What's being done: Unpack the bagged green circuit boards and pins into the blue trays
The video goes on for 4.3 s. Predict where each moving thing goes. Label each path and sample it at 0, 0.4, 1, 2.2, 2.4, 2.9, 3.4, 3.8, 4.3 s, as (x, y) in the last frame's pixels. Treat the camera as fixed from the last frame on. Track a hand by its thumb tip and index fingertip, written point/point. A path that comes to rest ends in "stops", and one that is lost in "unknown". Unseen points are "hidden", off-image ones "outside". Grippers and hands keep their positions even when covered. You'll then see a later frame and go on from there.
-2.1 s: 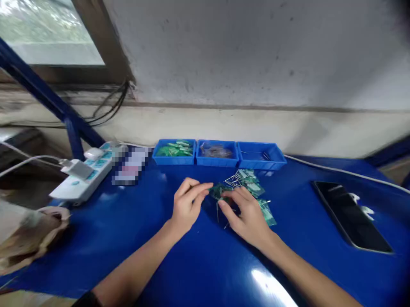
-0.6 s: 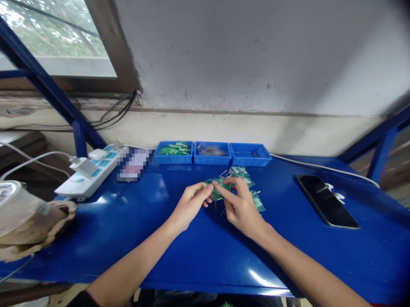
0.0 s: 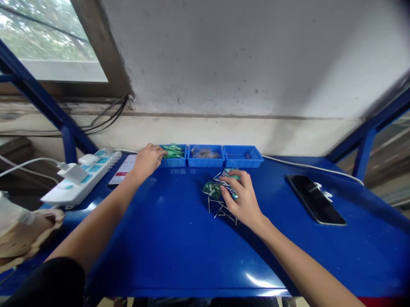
bagged green circuit board: (213, 190) (213, 190) (208, 187) (169, 147) hidden hidden hidden hidden hidden
bagged green circuit board: hidden hidden hidden (218, 185) (219, 184) (210, 184) (204, 184) (146, 141) (158, 143)
left hand: (163, 155)/(169, 155) (190, 169)/(190, 161) (200, 191)/(204, 195) (165, 147)/(170, 146) (176, 151)/(174, 145) (200, 185)/(207, 181) (198, 182)/(203, 187) (145, 147)/(143, 145) (155, 144)/(151, 142)
right hand: (224, 189)/(220, 179) (223, 188)/(219, 181) (218, 184)/(213, 186) (224, 184)/(225, 177) (225, 184)/(228, 184) (212, 194)/(209, 193) (217, 191)/(205, 185) (217, 193)/(211, 187) (216, 194)/(213, 188)

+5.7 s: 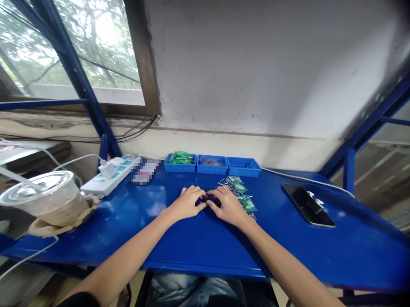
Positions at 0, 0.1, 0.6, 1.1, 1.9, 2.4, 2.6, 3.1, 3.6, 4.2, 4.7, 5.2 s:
pile of bagged boards and pins: (240, 194) (240, 194) (240, 194) (240, 194) (239, 202) (229, 219) stops
thin metal pin: (205, 200) (204, 203) (205, 197) (209, 191) (215, 188) (209, 185) (211, 186) (213, 185) (242, 157) hidden hidden hidden
thin metal pin: hidden hidden hidden hidden hidden hidden hidden hidden hidden (209, 184) (218, 175) hidden
left hand: (205, 203)/(205, 200) (204, 206)/(205, 206) (203, 193)/(204, 191) (205, 190)/(206, 195) (209, 188)/(212, 190) (204, 182)/(207, 185) (207, 183)/(209, 186) (209, 184)/(209, 186) (206, 190)/(210, 188) (204, 182)/(205, 187) (204, 184)/(206, 181) (198, 186)/(199, 190)
right hand: (209, 201)/(208, 196) (208, 204)/(208, 202) (208, 201)/(209, 202) (214, 195)/(215, 197) (223, 184)/(224, 176) (210, 194)/(210, 187) (215, 189)/(214, 188) (218, 185)/(216, 187) (243, 161)/(244, 157) (214, 184)/(214, 185) (224, 175)/(223, 179) (221, 181)/(220, 175)

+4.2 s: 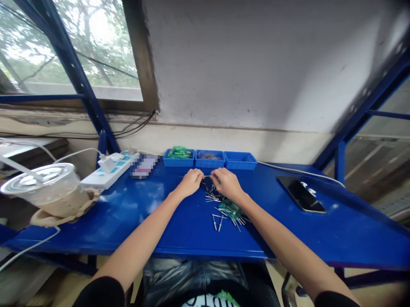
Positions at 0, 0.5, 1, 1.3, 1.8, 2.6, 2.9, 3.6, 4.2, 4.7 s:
bagged green circuit board: hidden hidden hidden hidden hidden hidden hidden (217, 179) (220, 169) (212, 170)
thin metal pin: (208, 177) (216, 167) hidden hidden hidden hidden hidden hidden hidden hidden
thin metal pin: hidden hidden (202, 179) (206, 178) (209, 175) (205, 180) (209, 176) (231, 162) hidden hidden
left hand: (203, 174)/(204, 180) (203, 176)/(205, 173) (197, 179)/(198, 182) (203, 175)/(203, 181) (204, 174)/(207, 178) (201, 178)/(202, 181) (206, 175)/(206, 179) (216, 181)/(215, 171) (217, 172)/(217, 174) (212, 170)/(211, 167)
right hand: (213, 176)/(212, 177) (222, 166)/(221, 170) (219, 172)/(218, 168) (209, 178)/(208, 179) (212, 175)/(211, 175) (209, 182)/(208, 182) (211, 177)/(211, 177) (231, 164)/(231, 164) (220, 168)/(220, 162) (215, 167)/(212, 172)

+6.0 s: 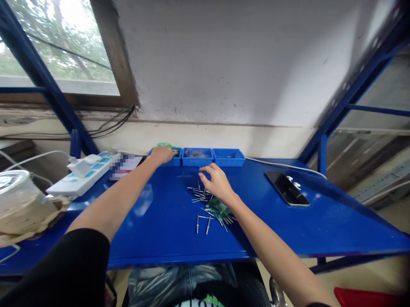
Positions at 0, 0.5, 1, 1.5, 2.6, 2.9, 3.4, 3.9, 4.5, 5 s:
thin metal pin: hidden (194, 191) (193, 179) (197, 170) (192, 177) (190, 176) (227, 157) hidden hidden hidden
left hand: (176, 153)/(171, 156) (190, 191)/(191, 189) (189, 178)/(190, 182) (189, 176)/(194, 179) (186, 177)/(189, 179) (186, 175)/(187, 181) (196, 190)/(196, 191) (186, 178)/(189, 179) (186, 176)/(187, 179) (189, 175)/(189, 182)
right hand: (200, 174)/(198, 171) (199, 181)/(198, 178) (196, 179)/(196, 181) (203, 170)/(201, 172) (195, 177)/(195, 178) (192, 179)/(193, 178) (224, 159)/(227, 156) (194, 182)/(192, 180) (195, 177)/(194, 174) (197, 179)/(197, 179)

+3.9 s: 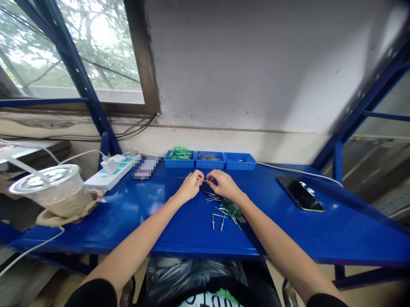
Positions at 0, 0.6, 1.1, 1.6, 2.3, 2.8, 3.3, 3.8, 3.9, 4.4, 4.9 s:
blue tray of green circuit boards: (180, 159) (180, 159) (180, 159) (180, 159) (180, 159) (180, 159) (180, 159) (180, 159) (180, 159) (178, 160) (177, 171)
blue tray of clear bags: (210, 160) (210, 160) (210, 160) (210, 160) (210, 160) (210, 160) (210, 160) (210, 160) (210, 160) (210, 162) (213, 173)
blue tray of metal pins: (240, 161) (240, 161) (240, 161) (240, 161) (240, 161) (240, 161) (240, 161) (240, 161) (240, 161) (243, 164) (252, 178)
thin metal pin: hidden hidden hidden hidden (212, 196) (205, 179) (207, 176) (224, 160) (234, 149) hidden hidden
left hand: (202, 178)/(204, 179) (202, 176)/(203, 179) (205, 174)/(205, 181) (207, 178)/(208, 179) (209, 191)/(209, 194) (201, 176)/(202, 176) (204, 178)/(204, 178) (210, 184)/(211, 182) (214, 192)/(213, 187) (198, 164)/(199, 160) (199, 177)/(200, 174)
right hand: (209, 182)/(207, 180) (210, 177)/(209, 174) (213, 179)/(213, 178) (213, 176)/(213, 177) (235, 165)/(239, 162) (210, 181)/(208, 181) (211, 176)/(210, 178) (226, 161)/(224, 163) (236, 154)/(236, 151) (223, 164)/(222, 160) (230, 177)/(226, 173)

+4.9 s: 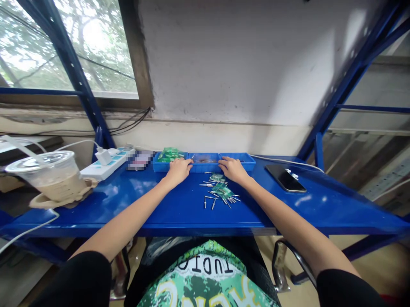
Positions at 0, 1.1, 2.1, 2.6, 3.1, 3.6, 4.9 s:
thin metal pin: hidden (201, 183) (210, 167) hidden hidden hidden hidden
thin metal pin: hidden hidden hidden (199, 182) (199, 180) (206, 169) (204, 178)
left hand: (191, 166)/(193, 164) (197, 180)/(197, 183) (210, 168)/(210, 168) unknown
right hand: (220, 165)/(217, 163) (207, 181)/(206, 179) (214, 168)/(213, 168) (221, 163)/(223, 160) (206, 180)/(206, 182) (209, 169)/(209, 173) (206, 180)/(205, 179)

